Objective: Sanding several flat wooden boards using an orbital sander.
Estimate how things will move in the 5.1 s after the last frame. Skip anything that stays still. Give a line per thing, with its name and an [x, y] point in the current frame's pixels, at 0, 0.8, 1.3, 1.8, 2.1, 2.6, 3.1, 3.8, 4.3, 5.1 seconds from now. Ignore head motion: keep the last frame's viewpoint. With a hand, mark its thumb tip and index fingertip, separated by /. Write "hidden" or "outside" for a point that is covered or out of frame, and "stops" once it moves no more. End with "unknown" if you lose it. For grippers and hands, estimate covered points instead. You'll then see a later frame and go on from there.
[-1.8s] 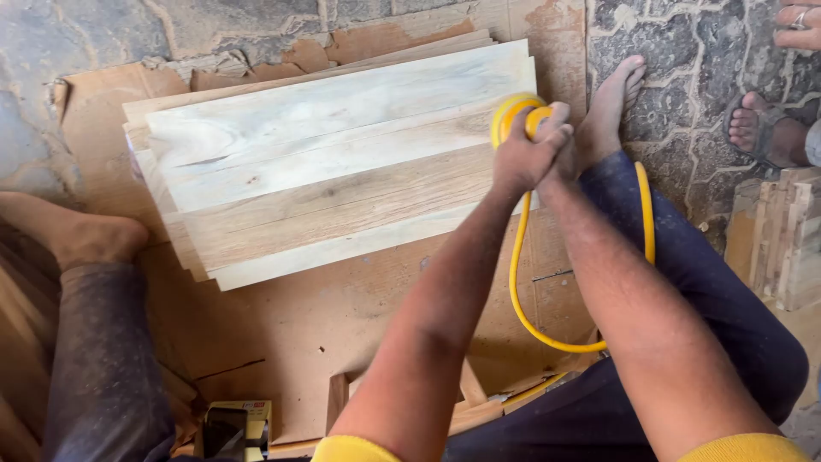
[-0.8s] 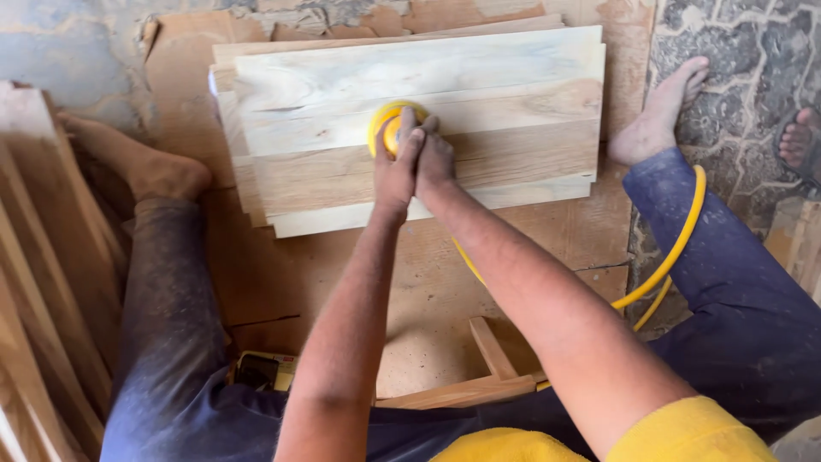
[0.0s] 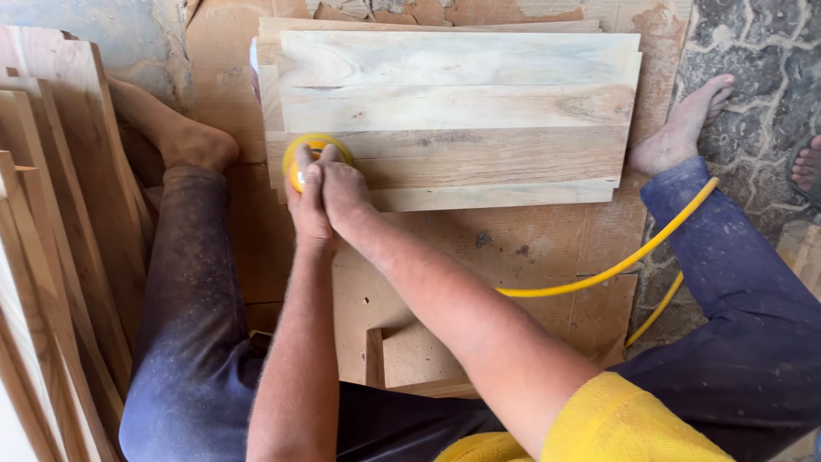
yellow orbital sander with hose: [316, 163] [516, 158] [614, 168] [605, 165] [568, 176] [473, 180] [362, 191] [376, 172] [518, 132] [645, 86]
left hand: [315, 168]/[300, 158] [553, 169]/[515, 145] [665, 184]/[623, 154] [656, 179]/[613, 153] [607, 189]/[569, 164] [500, 190]/[468, 169] [368, 198]/[349, 182] [388, 179]/[367, 163] [555, 137]/[514, 118] [702, 90]/[649, 70]
right hand: [310, 176]/[309, 153] [535, 148]/[532, 165] [637, 190]/[614, 159] [611, 168]/[614, 164] [570, 179]/[585, 169] [483, 176]/[474, 198] [364, 200]/[372, 200] [376, 173]/[379, 189] [540, 119]/[532, 140] [661, 79]/[698, 65]

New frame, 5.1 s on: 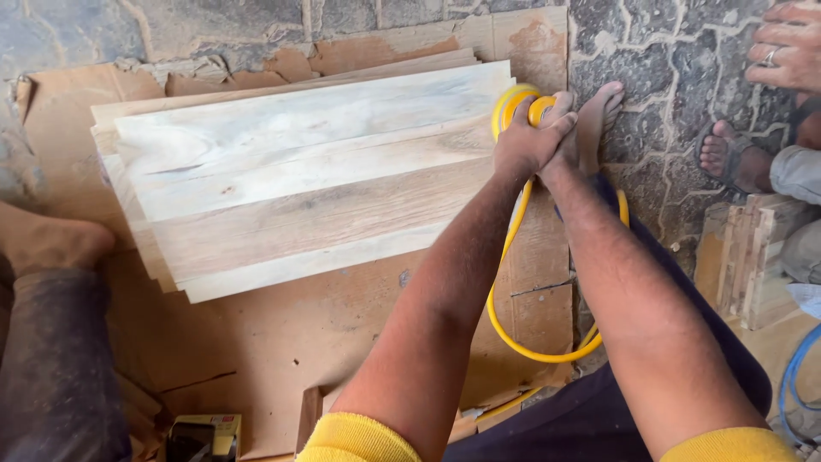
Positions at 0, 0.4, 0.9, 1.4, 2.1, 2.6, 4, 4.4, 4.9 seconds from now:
yellow orbital sander with hose: [523, 114] [488, 72] [348, 66] [161, 91] [107, 163] [240, 149] [390, 132] [302, 110] [452, 74]
left hand: [572, 120]/[527, 96] [535, 67]/[486, 59] [379, 58]/[340, 51] [163, 81]/[153, 80] [88, 164]/[89, 154] [243, 149]/[233, 138] [309, 235]/[264, 210] [305, 239]/[260, 214] [300, 236]/[257, 209]
right hand: [538, 106]/[572, 89] [521, 55]/[505, 82] [368, 35]/[371, 64] [166, 65]/[195, 89] [87, 168]/[116, 153] [238, 132]/[271, 137] [385, 147]/[412, 101] [305, 128]/[315, 76] [440, 89]/[480, 46]

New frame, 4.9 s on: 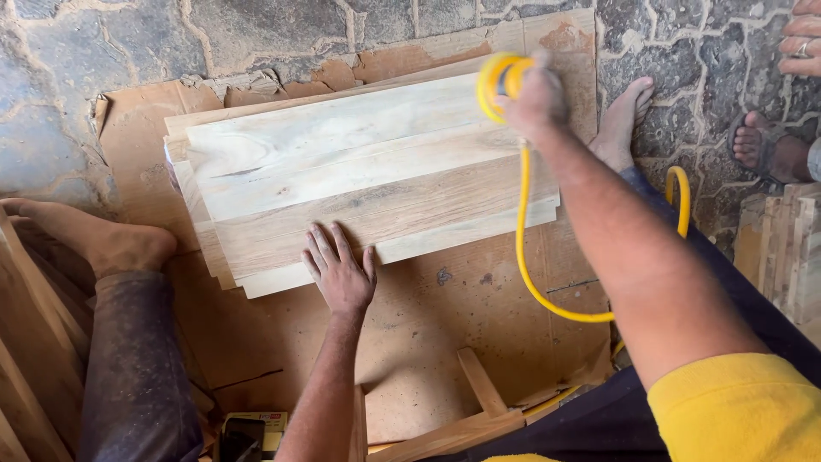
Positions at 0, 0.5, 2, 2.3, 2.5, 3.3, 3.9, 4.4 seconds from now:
yellow orbital sander with hose: [508, 86] [561, 151] [472, 281] [496, 228] [477, 192] [513, 86] [404, 91] [309, 104]
pale wooden board with brown stripe: [378, 176] [400, 166] hidden outside outside hidden hidden hidden
left hand: [368, 245]/[328, 221] [394, 117]/[371, 79] unknown
right hand: [497, 100]/[535, 59] [548, 161]/[592, 131] [470, 302]/[483, 268] [485, 243]/[515, 202] [471, 209]/[494, 163] [531, 73]/[528, 85] [392, 109]/[400, 88] [306, 133]/[309, 116]

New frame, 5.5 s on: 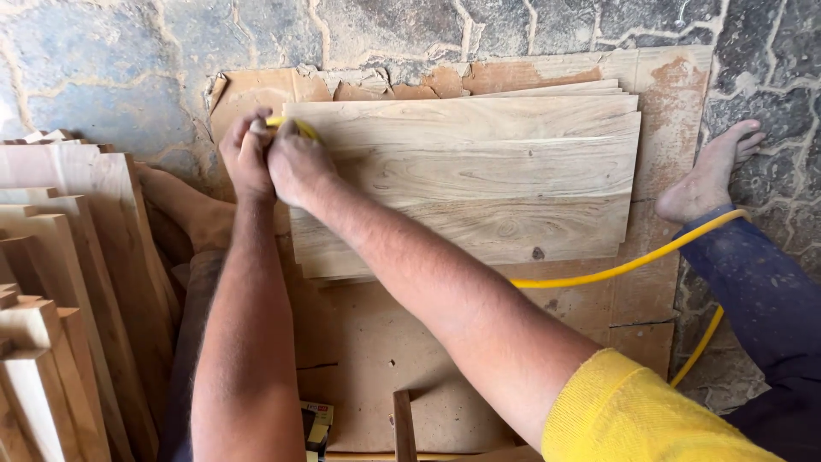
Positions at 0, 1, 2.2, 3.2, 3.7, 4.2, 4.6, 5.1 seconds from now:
yellow orbital sander with hose: [285, 137] [505, 124] [557, 144] [305, 190] [336, 199] [451, 191] [532, 185] [632, 187]
left hand: [259, 131]/[271, 112] [509, 112]/[515, 101] [570, 144]/[577, 123] [287, 193]/[291, 168] [321, 204]/[320, 181] [452, 189]/[452, 170] [560, 186]/[552, 165] [677, 195]/[666, 172]
right hand: [291, 160]/[296, 139] [494, 144]/[507, 129] [537, 152]/[543, 149] [295, 210]/[301, 197] [325, 217]/[330, 213] [435, 204]/[441, 196] [525, 192]/[531, 188] [623, 205]/[645, 181]

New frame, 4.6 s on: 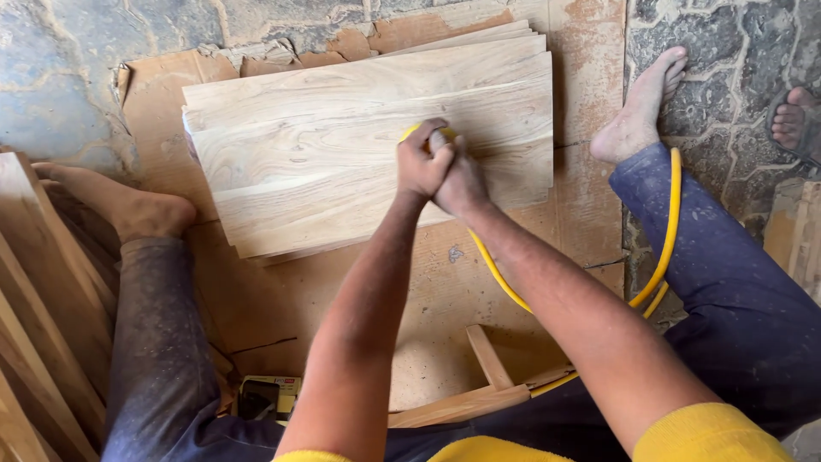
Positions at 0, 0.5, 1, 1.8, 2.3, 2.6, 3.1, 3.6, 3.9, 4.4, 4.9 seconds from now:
yellow orbital sander with hose: [430, 145] [533, 136] [538, 147] [339, 187] [267, 218] [234, 233] [241, 255] [341, 231] [387, 230] [458, 214] [521, 195]
left hand: [450, 142]/[445, 122] [573, 138]/[565, 116] [572, 155]/[572, 133] [336, 191]/[333, 171] [257, 226]/[255, 205] [220, 242]/[217, 221] [220, 262]/[219, 244] [329, 237]/[327, 217] [386, 231]/[387, 213] [476, 218]/[471, 196] [552, 199]/[547, 176]
right hand: [424, 153]/[436, 148] [528, 154]/[546, 127] [528, 168]/[552, 141] [326, 205]/[337, 183] [263, 238]/[272, 221] [236, 255]/[238, 239] [247, 268]/[253, 257] [350, 245]/[355, 236] [393, 247]/[396, 225] [462, 239]/[471, 198] [516, 216]/[536, 184]

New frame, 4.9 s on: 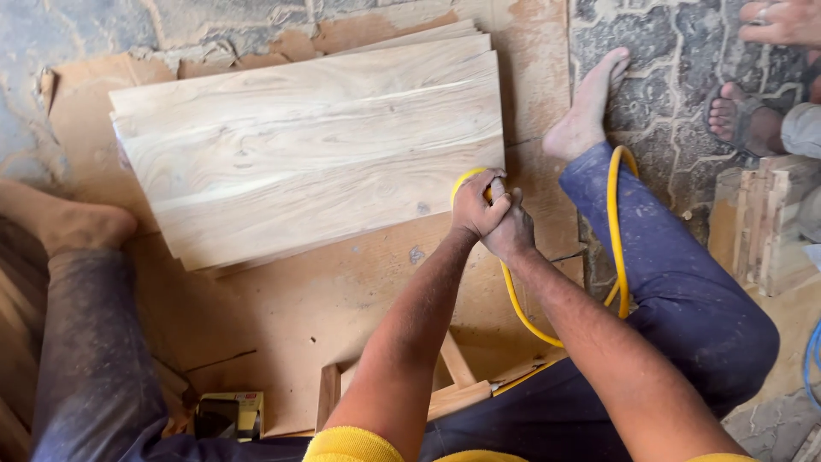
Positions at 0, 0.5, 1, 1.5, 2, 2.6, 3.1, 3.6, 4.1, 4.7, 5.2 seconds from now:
yellow orbital sander with hose: [480, 193] [503, 133] [308, 124] [157, 122] [177, 96] [317, 65] [431, 48] [470, 62] [325, 77] [143, 136] [172, 150]
left hand: [508, 195]/[504, 173] [539, 143]/[491, 125] [322, 122]/[297, 116] [156, 113]/[149, 111] [173, 87]/[163, 94] [339, 54]/[309, 56] [470, 36]/[423, 33] [508, 53]/[469, 44] [350, 70]/[322, 67] [137, 131]/[138, 127] [164, 150]/[162, 140]
right hand: [477, 213]/[496, 181] [504, 141]/[518, 124] [306, 113]/[330, 112] [132, 103]/[177, 110] [156, 75]/[197, 95] [311, 53]/[334, 51] [455, 16]/[440, 51] [463, 95]/[473, 66] [332, 59]/[352, 70] [121, 118]/[169, 130] [152, 139]/[193, 145]

